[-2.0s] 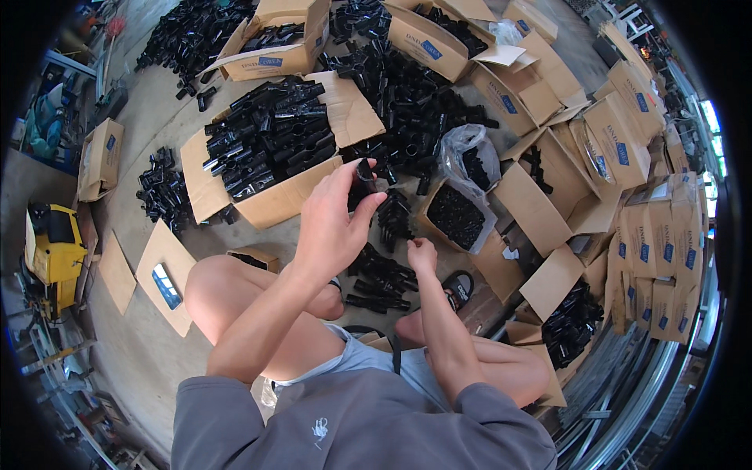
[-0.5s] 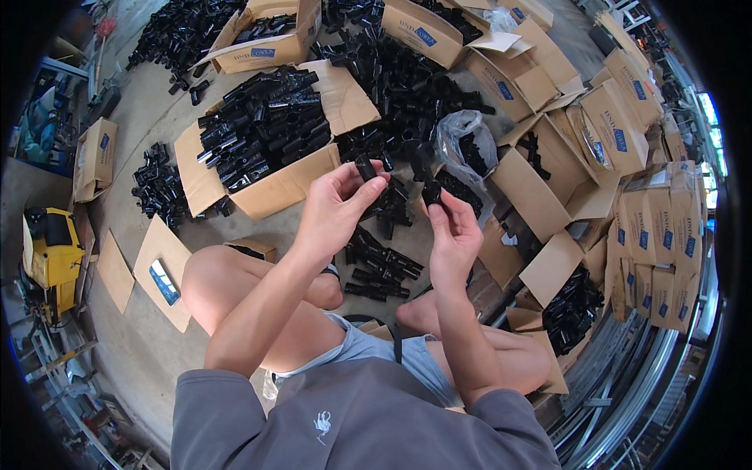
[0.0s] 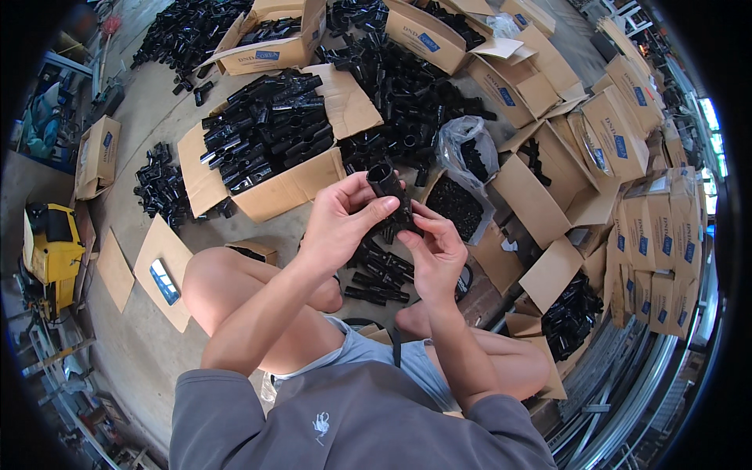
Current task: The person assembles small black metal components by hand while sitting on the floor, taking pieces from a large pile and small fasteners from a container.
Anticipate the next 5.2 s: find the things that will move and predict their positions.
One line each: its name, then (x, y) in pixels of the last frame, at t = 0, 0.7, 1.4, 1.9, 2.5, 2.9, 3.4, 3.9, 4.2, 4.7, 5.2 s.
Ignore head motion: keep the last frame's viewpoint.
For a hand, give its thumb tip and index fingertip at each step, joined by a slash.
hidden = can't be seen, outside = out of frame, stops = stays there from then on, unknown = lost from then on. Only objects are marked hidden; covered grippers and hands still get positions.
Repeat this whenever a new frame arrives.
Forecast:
black metal pipe joint half: (385, 190) (385, 197) (396, 203) (400, 204) (445, 243) (492, 288) (498, 289) (500, 289) (509, 293) (504, 268) (478, 236)
small black bolt: hidden hidden hidden hidden (486, 253) (510, 294) (502, 297) (502, 297) (509, 309) (505, 276) hidden
left hand: (392, 200)/(395, 176) (394, 215)/(393, 180) (401, 222)/(402, 190) (403, 226)/(406, 199) (451, 262)/(462, 222) (490, 311)/(509, 279) (495, 310)/(505, 289) (495, 305)/(504, 289) (501, 309)/(511, 294) (502, 284)/(507, 271) (486, 242)/(480, 241)
right hand: (398, 236)/(412, 220) (481, 197)/(482, 196) (434, 209)/(438, 206) (441, 199)/(444, 191) (485, 262)/(495, 249) (504, 309)/(514, 303) (501, 307)/(505, 294) (500, 310)/(502, 299) (507, 318)/(514, 308) (505, 288)/(506, 279) (472, 256)/(479, 244)

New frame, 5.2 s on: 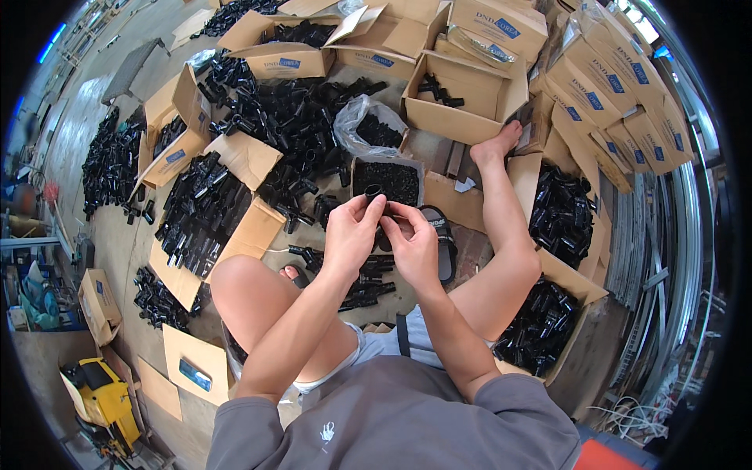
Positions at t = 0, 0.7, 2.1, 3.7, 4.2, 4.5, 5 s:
black metal pipe joint half: (375, 200) (346, 258) (367, 209) (364, 208) (369, 208) (396, 214) (410, 219)
left hand: (382, 200)/(383, 203) (330, 247)/(350, 243) (365, 221)/(357, 206) (363, 221)/(355, 204) (368, 220)/(360, 204) (395, 233)/(387, 209) (419, 256)/(419, 234)
right hand: (384, 219)/(388, 205) (359, 237)/(362, 233) (378, 220)/(380, 211) (376, 217)/(379, 212) (381, 212)/(383, 209) (417, 194)/(407, 212) (443, 185)/(423, 212)

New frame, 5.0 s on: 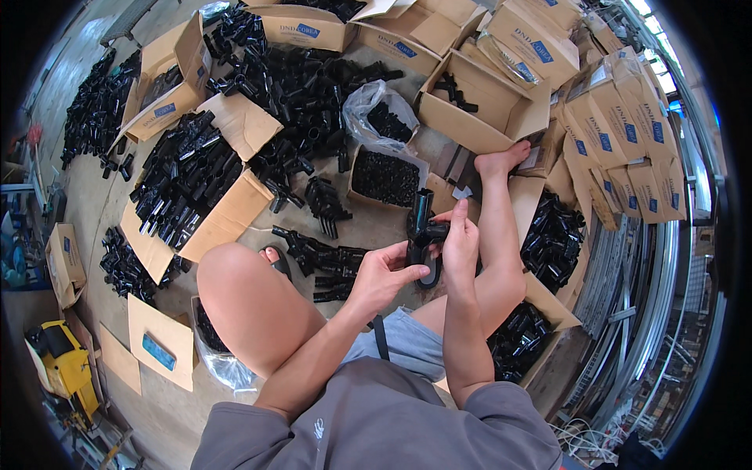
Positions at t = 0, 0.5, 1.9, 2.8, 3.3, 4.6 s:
black metal pipe joint half: (422, 228) (418, 227) (375, 157) (366, 153) (369, 152) (382, 102)
left hand: (426, 269)/(428, 244) (421, 268)/(420, 245) (332, 178)/(339, 151) (346, 177)/(351, 162) (351, 178)/(353, 163) (365, 133)/(346, 121)
right hand: (463, 201)/(434, 222) (460, 204)/(429, 221) (447, 153)/(448, 142) (374, 162)/(370, 153) (376, 161)/(374, 152) (443, 133)/(437, 127)

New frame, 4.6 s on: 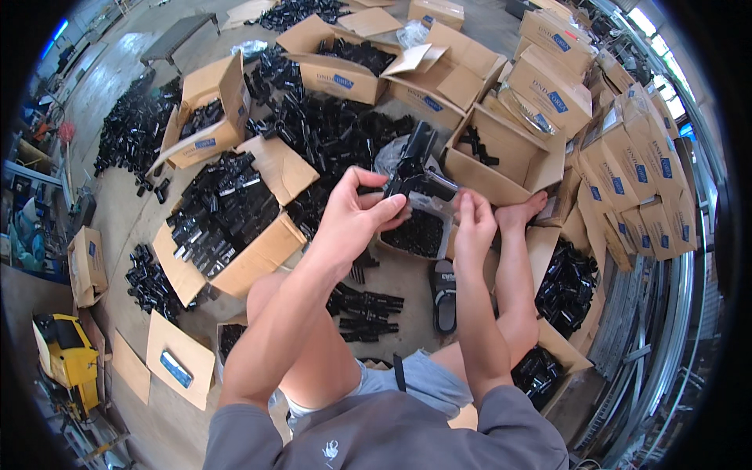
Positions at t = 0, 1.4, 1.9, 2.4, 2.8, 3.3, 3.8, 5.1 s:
black metal pipe joint half: (414, 168) (429, 176) (430, 177) (414, 177) (360, 163) (367, 163) (352, 162) (374, 167)
left hand: (398, 196)/(382, 183) (415, 205)/(401, 192) (415, 205)/(404, 193) (401, 199)/(395, 195) (340, 191)/(364, 185) (347, 191)/(368, 183) (342, 193)/(349, 189) (371, 202)/(363, 192)
right hand: (465, 193)/(460, 186) (442, 198)/(432, 187) (438, 198)/(429, 190) (427, 195)/(419, 192) (412, 243)/(420, 238) (411, 253)/(416, 246) (417, 250)/(420, 244) (398, 188)/(398, 182)

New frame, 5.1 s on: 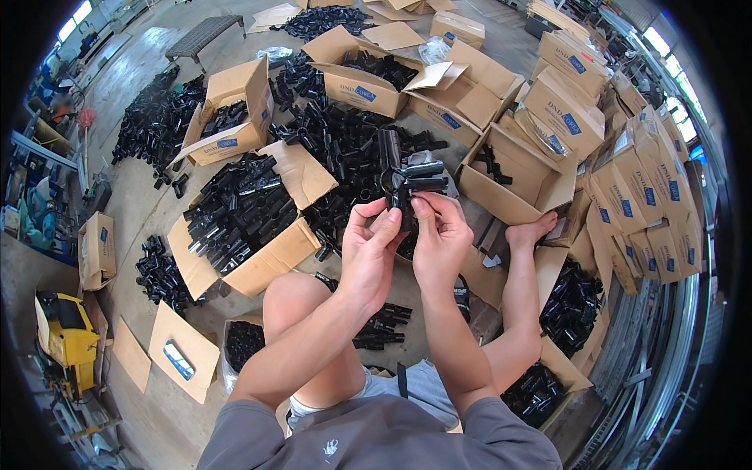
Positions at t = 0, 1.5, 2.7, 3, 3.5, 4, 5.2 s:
black metal pipe joint half: (397, 180) (400, 181) (385, 188) (386, 186) (392, 188) (400, 195) (504, 160)
left hand: (393, 213)/(385, 202) (400, 218)/(387, 207) (395, 222)/(380, 210) (393, 223)/(379, 210) (398, 226)/(385, 214) (406, 232)/(391, 219) (405, 254)/(402, 241)
right hand: (418, 201)/(419, 196) (418, 211)/(420, 199) (409, 212)/(409, 202) (409, 212)/(410, 202) (416, 216)/(415, 208) (419, 217)/(422, 210) (460, 248)/(454, 246)

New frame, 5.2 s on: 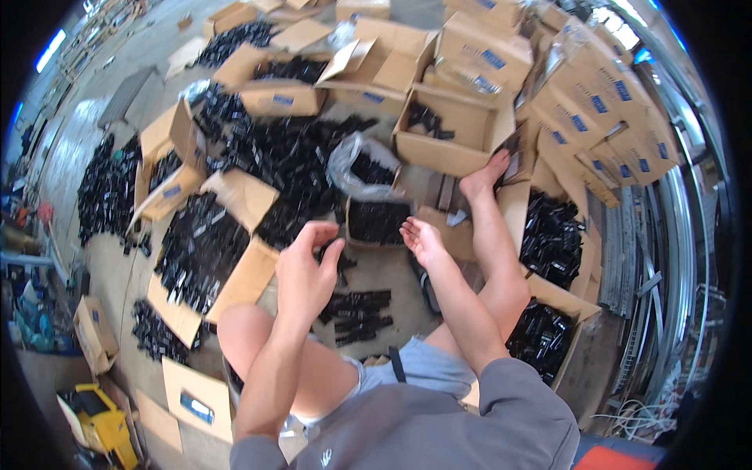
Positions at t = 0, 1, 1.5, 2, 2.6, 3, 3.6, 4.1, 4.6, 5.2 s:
black metal pipe joint half: hidden (341, 305) (327, 304) (359, 254) (384, 253) (376, 275) (334, 215) (331, 222) (333, 240) (337, 244)
black metal pipe joint half: hidden (374, 307) (376, 303) (375, 245) (392, 242) (381, 263) (339, 218) (334, 224) (337, 242) (339, 246)
left hand: (340, 240)/(333, 229) (352, 309)/(349, 291) (341, 314)/(332, 305) (356, 255)/(359, 247) (389, 280)/(376, 250) (385, 306)/(375, 285) (329, 255)/(321, 211) (319, 258)/(310, 210) (313, 264)/(313, 217) (317, 263)/(317, 218)
right hand: (416, 216)/(410, 215) (374, 304)/(370, 291) (383, 298)/(381, 292) (389, 266)/(386, 254) (389, 256)/(387, 237) (384, 267)/(376, 255) (395, 209)/(396, 207) (377, 222)/(375, 218) (345, 227)/(341, 220) (347, 238)/(344, 234)

